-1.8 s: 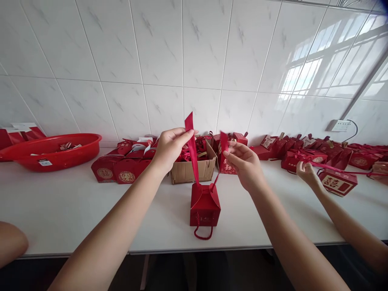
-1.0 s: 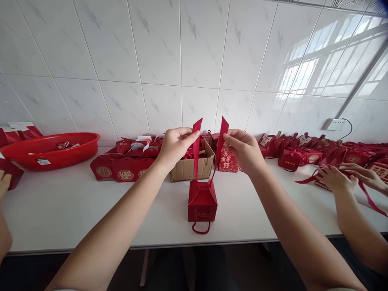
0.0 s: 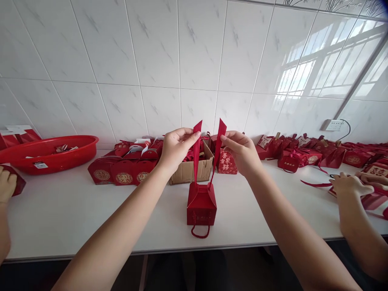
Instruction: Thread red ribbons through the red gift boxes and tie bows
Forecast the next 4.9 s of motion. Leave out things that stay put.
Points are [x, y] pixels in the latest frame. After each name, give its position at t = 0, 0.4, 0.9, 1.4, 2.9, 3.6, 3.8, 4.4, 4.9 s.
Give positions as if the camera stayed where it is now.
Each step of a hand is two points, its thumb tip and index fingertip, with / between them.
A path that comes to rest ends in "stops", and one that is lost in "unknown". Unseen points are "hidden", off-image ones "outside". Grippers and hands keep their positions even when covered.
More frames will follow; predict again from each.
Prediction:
red satin ribbon: [196, 167] [198, 166] [207, 149] [207, 148] [205, 155] [205, 180] [202, 189] [202, 194] [202, 195]
left hand: [202, 133]/[200, 136] [204, 132]/[201, 136] [214, 140]/[206, 140] [215, 145]/[201, 144] [197, 158]/[199, 155] [161, 176]/[160, 172] [151, 188]/[151, 186] [153, 199]/[152, 199] [155, 201]/[154, 202]
right hand: [223, 137]/[223, 138] [221, 137]/[222, 138] [212, 139]/[210, 140] [214, 140]/[212, 145] [212, 155]/[208, 157] [246, 176]/[245, 180] [248, 188]/[248, 192] [249, 195]/[249, 200] [256, 197]/[255, 204]

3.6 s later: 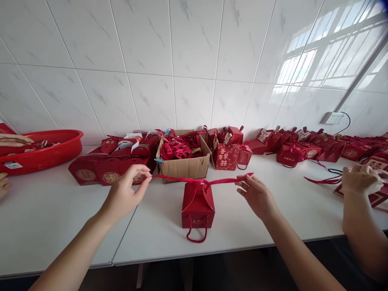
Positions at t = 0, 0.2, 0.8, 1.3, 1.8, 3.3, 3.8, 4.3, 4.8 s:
red satin ribbon: [201, 182] [197, 191] [197, 195] [198, 197] [199, 194] [211, 183] [212, 182] [212, 191] [210, 190]
left hand: [150, 179]/[149, 173] [139, 192]/[139, 189] [143, 202]/[141, 202] [145, 205]/[144, 205] [191, 195]/[191, 188] [206, 181]/[207, 182] [211, 189]/[211, 191] [203, 183]/[208, 184] [200, 182]/[204, 183]
right hand: [247, 175]/[245, 180] [248, 188]/[248, 192] [249, 195]/[249, 201] [256, 197]/[255, 204] [213, 193]/[212, 188] [219, 183]/[217, 181] [225, 168]/[219, 166] [232, 204]/[222, 191] [214, 192]/[214, 194]

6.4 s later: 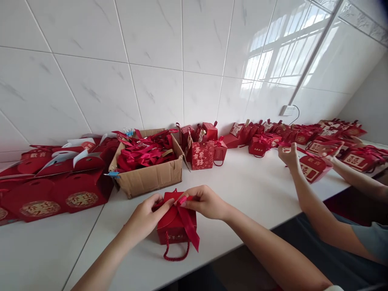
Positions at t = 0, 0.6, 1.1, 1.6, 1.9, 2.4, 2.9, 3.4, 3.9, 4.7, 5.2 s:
small red gift box with cord handles: [177, 221] [176, 224] [182, 224] [184, 227] [184, 227] [182, 229] [178, 228] [180, 229] [179, 233] [177, 230] [175, 231]
left hand: [173, 199]/[164, 210] [171, 200]/[156, 206] [169, 204]/[155, 211] [170, 208]/[158, 213] [166, 206]/[156, 207] [180, 205]/[191, 187] [186, 197]/[200, 178] [187, 177]/[181, 180] [181, 211]/[176, 206] [175, 206]/[169, 209] [176, 205]/[166, 210]
right hand: [180, 206]/[176, 209] [182, 199]/[180, 204] [182, 200]/[176, 205] [181, 203]/[174, 202] [183, 203]/[176, 207] [180, 206]/[176, 212] [175, 209]/[181, 220] [176, 204]/[177, 216] [176, 207]/[181, 220] [177, 203]/[177, 210] [179, 203]/[185, 202]

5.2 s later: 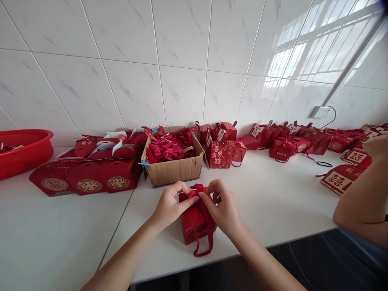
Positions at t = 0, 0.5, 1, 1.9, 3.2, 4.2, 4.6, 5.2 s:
red satin ribbon: [198, 195] [200, 197] [198, 196] [200, 198] [202, 205] stops
left hand: [198, 196]/[189, 199] [200, 197]/[198, 195] [194, 198]/[196, 198] [196, 200]/[196, 202] [197, 199]/[192, 202] [197, 202]/[193, 206] [196, 205]/[191, 207] [194, 208]/[190, 209]
right hand: [201, 195]/[207, 194] [204, 200]/[198, 196] [202, 200]/[196, 201] [203, 195]/[199, 202] [201, 201]/[200, 201] [207, 201]/[196, 214] [206, 199]/[197, 208] [208, 201]/[200, 213]

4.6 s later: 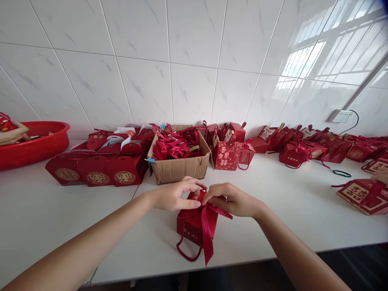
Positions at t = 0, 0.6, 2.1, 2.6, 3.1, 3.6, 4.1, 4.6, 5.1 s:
small red gift box with cord handles: [197, 221] [197, 221] [198, 226] [197, 225] [200, 229] [199, 227] stops
left hand: [200, 206]/[194, 207] [197, 209]/[194, 210] [206, 198]/[195, 205] [205, 204]/[190, 209] [209, 203]/[191, 209] [207, 206]/[190, 213] [200, 199]/[196, 207] [198, 199]/[192, 211] [197, 205]/[189, 212]
right hand: [211, 200]/[201, 209] [213, 202]/[204, 215] [208, 197]/[212, 196] [214, 194]/[221, 191] [217, 192]/[225, 186] [219, 198]/[219, 188] [200, 224]/[199, 206] [198, 213]/[200, 213] [202, 215]/[205, 215]

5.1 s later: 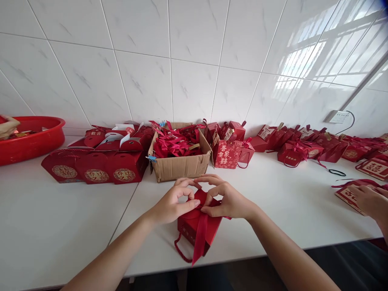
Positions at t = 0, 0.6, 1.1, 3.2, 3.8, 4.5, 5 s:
small red gift box with cord handles: [198, 224] [199, 224] [203, 227] [257, 148] stops
red satin ribbon: [204, 209] [206, 207] [208, 209] [257, 142] stops
red hexagonal gift box with gold emblem: [125, 168] [125, 168] [125, 168] [125, 168] [125, 168] [128, 177] [147, 212]
left hand: [199, 203]/[190, 209] [206, 201]/[197, 207] [209, 206]/[192, 211] [188, 232]/[192, 219] [150, 204]/[147, 196] [132, 172]/[129, 166] [138, 219]/[152, 202]
right hand: [204, 212]/[206, 213] [221, 195]/[221, 199] [215, 183]/[223, 193] [264, 161]/[267, 159] [262, 168]/[266, 161] stops

